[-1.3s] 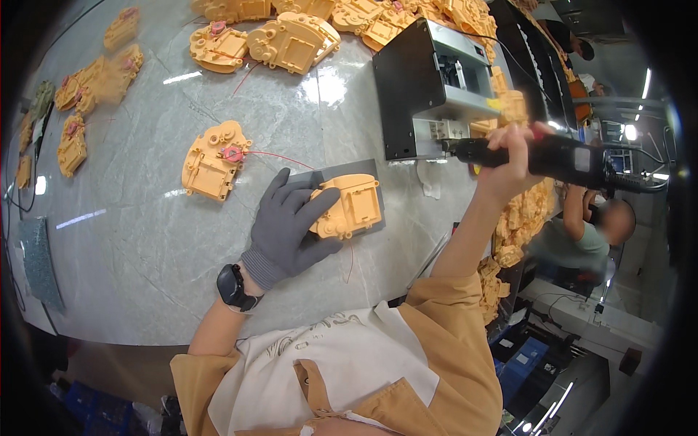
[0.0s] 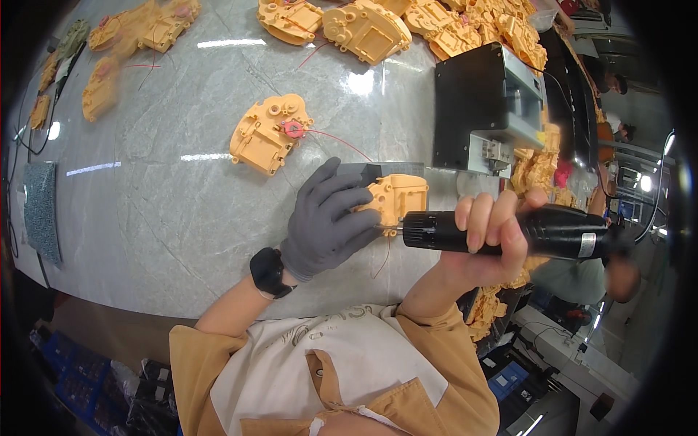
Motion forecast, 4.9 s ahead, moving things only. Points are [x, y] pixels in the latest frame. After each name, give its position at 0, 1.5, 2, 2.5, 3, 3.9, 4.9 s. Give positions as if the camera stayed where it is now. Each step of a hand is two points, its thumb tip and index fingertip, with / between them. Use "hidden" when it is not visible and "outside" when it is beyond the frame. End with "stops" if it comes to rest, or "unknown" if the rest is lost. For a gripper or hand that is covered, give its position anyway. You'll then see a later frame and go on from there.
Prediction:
black electric screwdriver: [513, 232] [514, 189] [511, 209] [520, 272] [512, 262] [510, 288] [509, 284]
orange plastic housing with red wire: [390, 203] [387, 205] [391, 204] [243, 317] hidden hidden hidden
orange plastic housing with red wire: [269, 133] [269, 133] [269, 133] [269, 133] [269, 133] [403, 205] [430, 179]
left hand: [371, 233]/[376, 217] [378, 222]/[372, 173] [379, 224]/[368, 167] [230, 339]/[209, 291] [132, 273]/[73, 273] [400, 210]/[413, 168] [406, 207]/[462, 170]
right hand: [511, 226]/[537, 186] [439, 162]/[493, 148] [472, 193]/[514, 173] [534, 263]/[546, 244] [518, 257]/[534, 236] [506, 278]/[525, 264] [504, 273]/[521, 257]

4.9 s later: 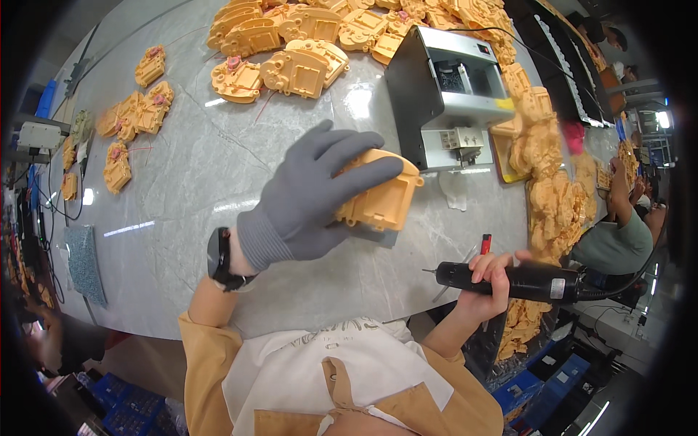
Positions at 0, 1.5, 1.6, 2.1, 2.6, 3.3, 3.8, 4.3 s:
black electric screwdriver: [510, 280] [533, 233] [528, 246] [478, 284] [453, 272] [547, 153] [431, 302] [410, 289]
orange plastic housing with red wire: [376, 190] [365, 226] stops
left hand: [359, 222]/[398, 172] [359, 262]/[336, 198] [359, 262]/[335, 198] [360, 262]/[332, 199] [360, 260]/[337, 201] [352, 260]/[326, 204] [346, 261]/[324, 202] [355, 268]/[344, 218]
right hand: [500, 269]/[521, 247] [508, 214]/[545, 185] [503, 230]/[541, 199] [447, 272]/[494, 246] [405, 258]/[452, 240] [517, 125]/[545, 112] [393, 301]/[444, 272] [384, 288]/[432, 249]

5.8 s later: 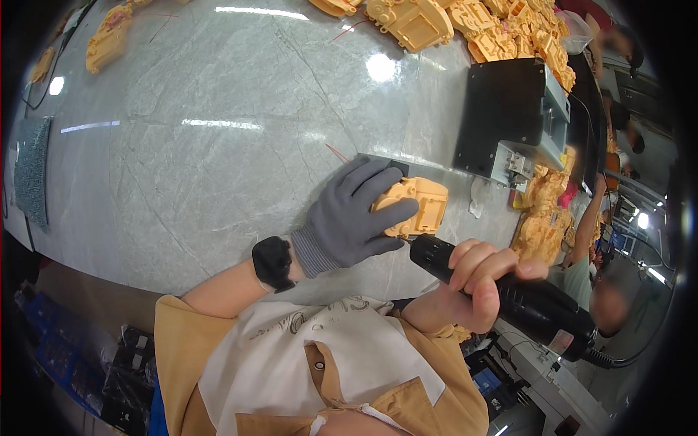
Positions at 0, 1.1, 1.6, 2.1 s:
black electric screwdriver: [505, 292] [502, 304] [499, 304] [486, 296]
right hand: [486, 286]/[529, 267] [482, 295]/[523, 276] [444, 276]/[499, 269] [433, 265]/[485, 263]

